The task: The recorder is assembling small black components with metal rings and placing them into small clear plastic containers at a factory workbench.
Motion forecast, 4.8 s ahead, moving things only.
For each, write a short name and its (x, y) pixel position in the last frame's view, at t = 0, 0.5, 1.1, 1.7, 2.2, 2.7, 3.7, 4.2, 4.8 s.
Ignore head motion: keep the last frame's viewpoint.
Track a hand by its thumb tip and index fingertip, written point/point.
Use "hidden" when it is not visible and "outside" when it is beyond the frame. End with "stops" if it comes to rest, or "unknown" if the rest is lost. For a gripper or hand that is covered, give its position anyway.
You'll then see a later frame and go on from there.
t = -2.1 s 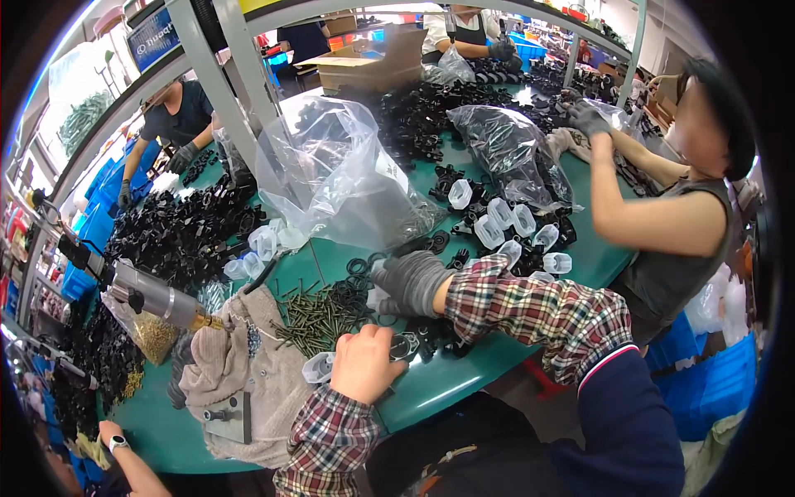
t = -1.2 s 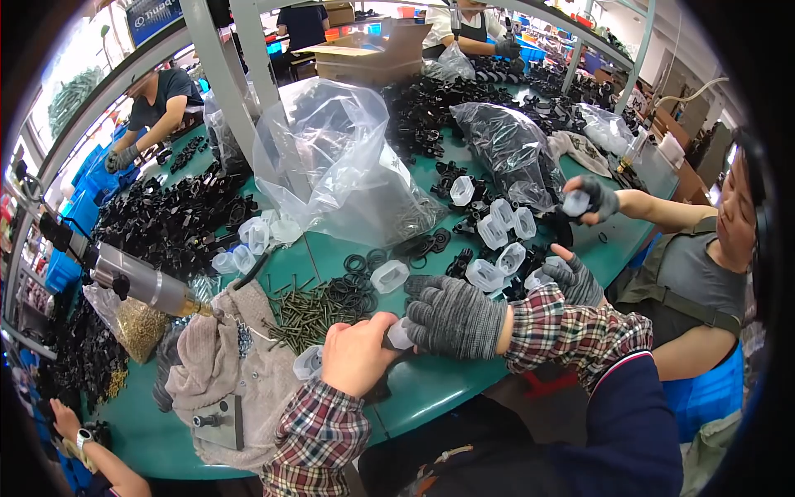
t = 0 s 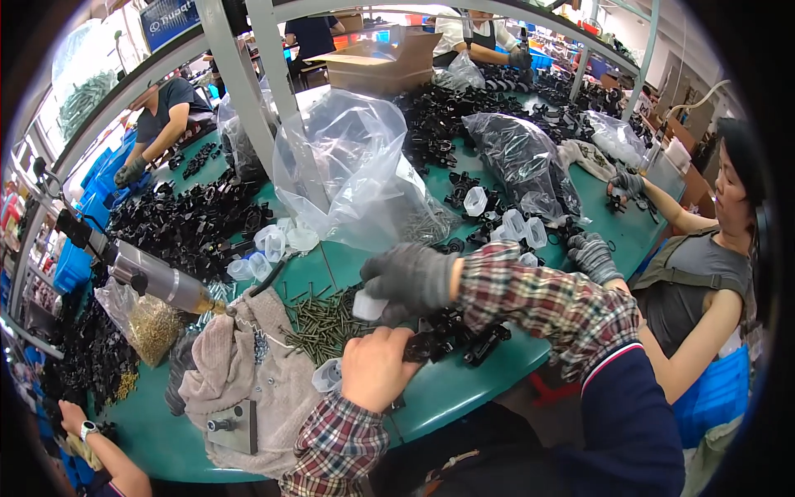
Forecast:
clear plastic cup: (369, 304) (424, 335) hidden hidden (385, 349) (386, 341) (544, 271) stops
clear cup on black base: (328, 375) (328, 375) (328, 375) (328, 375) (328, 375) (342, 359) (337, 357) (308, 378) (412, 285)
clear cup on black base: hidden hidden hidden hidden (373, 387) (373, 387) (373, 387) (385, 393) (581, 299)
left hand: (415, 359)/(408, 334) (422, 357)/(410, 331) (416, 356)/(407, 328) (408, 341)/(399, 330) (377, 431)/(372, 392) (365, 402)/(353, 360) (351, 376)/(339, 337) (354, 384)/(306, 337) (438, 310)/(423, 260)
right hand: (392, 315)/(373, 296) (441, 355)/(426, 328) (400, 328)/(393, 284) (359, 331)/(361, 286) (429, 381)/(399, 332) (434, 371)/(397, 324) (574, 291)/(592, 258) (448, 400)/(418, 360) (603, 306)/(607, 282)

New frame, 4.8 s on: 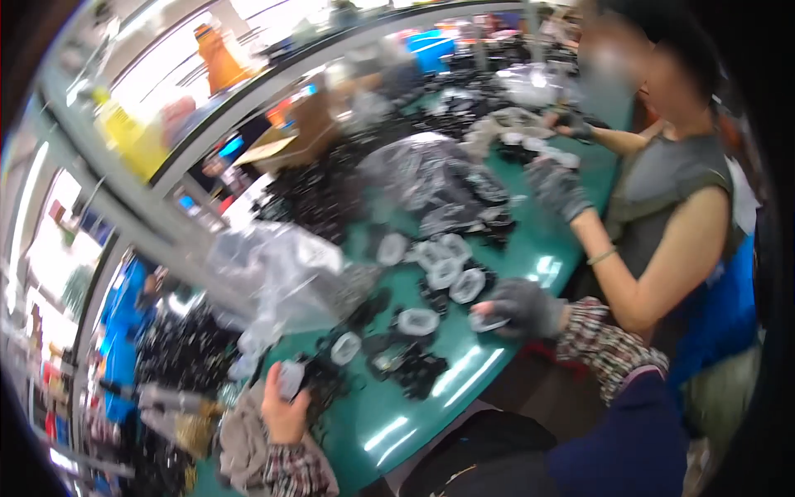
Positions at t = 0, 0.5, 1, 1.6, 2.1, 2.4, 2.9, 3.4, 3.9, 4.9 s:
clear cup on black base: (291, 379) (492, 336) (443, 309) (443, 309) (438, 295) (466, 239) (480, 215) (463, 210) hidden hidden
clear cup on black base: (487, 321) (458, 295) (458, 295) (458, 295) (452, 274) (485, 223) (502, 202) (502, 202) hidden hidden
clear cup on black base: (417, 322) (417, 322) (417, 322) (417, 322) (418, 308) (444, 252) (444, 237) (444, 237) (444, 237) hidden
clear cup on black base: (391, 248) (391, 248) (391, 248) (391, 248) (391, 248) (391, 248) (391, 244) (385, 219) (385, 219) hidden
black plastic component: hidden hidden hidden (433, 370) (442, 334) (464, 281) (469, 266) (433, 309) (417, 353) (371, 399)
black plastic components: hidden (374, 239) (374, 239) (374, 239) (374, 239) (374, 239) (374, 239) (378, 233) (373, 320) hidden
left hand: (308, 395)/(281, 365) (484, 360)/(492, 327) (444, 349)/(427, 324) (400, 405)/(389, 378) (410, 333)/(403, 294) (444, 272)/(436, 242) (390, 248)/(380, 222) (367, 230)/(363, 210) (334, 313)/(337, 283) (352, 358)/(358, 344)
right hand: (499, 330)/(480, 311) (518, 232)/(513, 220) (495, 233)/(488, 206) (430, 388)/(424, 363) (453, 341)/(445, 320) (477, 284)/(470, 259) (465, 267)/(471, 238) (432, 307)/(422, 285) (418, 349)/(403, 325) (327, 230)/(324, 220)

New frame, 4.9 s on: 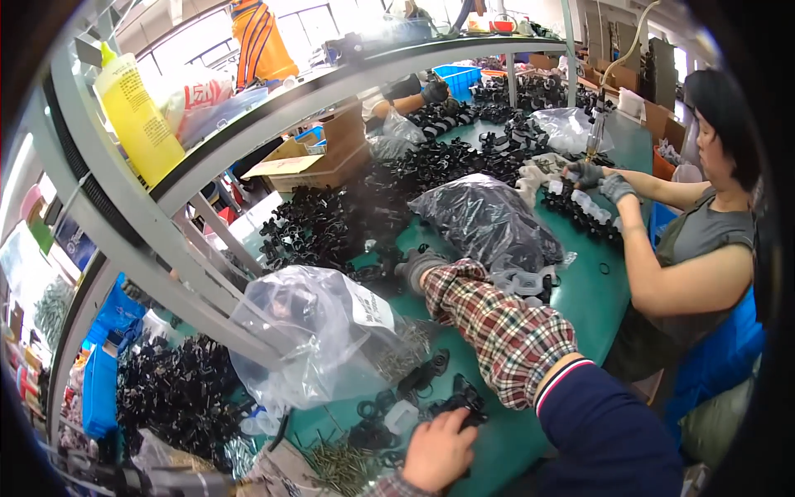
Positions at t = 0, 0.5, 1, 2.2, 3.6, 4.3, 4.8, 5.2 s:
clear plastic cup: (401, 417) (401, 417) (401, 417) (401, 417) (401, 417) (401, 417) (390, 420) (419, 494)
black plastic component: hidden (473, 460) outside outside outside outside outside outside
bunch of black plastic parts: (407, 267) (438, 345) (446, 366) (461, 387) stops
left hand: (468, 446)/(475, 430) (475, 488)/(475, 467) outside outside outside outside outside outside
right hand: (408, 284)/(399, 270) (435, 351)/(434, 331) (452, 427)/(453, 398) (387, 481)/(383, 472) outside outside (397, 477)/(382, 469) outside

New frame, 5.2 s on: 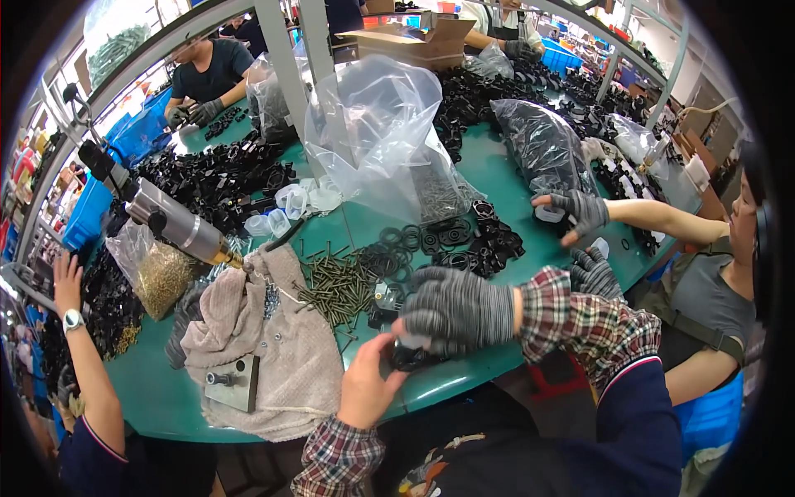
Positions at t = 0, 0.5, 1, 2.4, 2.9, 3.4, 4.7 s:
clear plastic cup: (414, 335) (401, 332) hidden (432, 388) (394, 360) (418, 328) (400, 346)
black plastic component: (405, 355) (386, 335) hidden (416, 342) (382, 371) (393, 335) (423, 329)
left hand: (404, 371)/(386, 333) (398, 352)/(384, 319) (426, 342)/(419, 307) (438, 395)/(418, 360) (386, 376)/(367, 348) (407, 349)/(393, 314) (393, 362)/(379, 325)
right hand: (420, 339)/(399, 318) (411, 344)/(389, 317) (394, 323)/(373, 277) (444, 368)/(425, 359) (409, 375)/(382, 345) (412, 350)/(392, 308) (494, 329)/(480, 259)

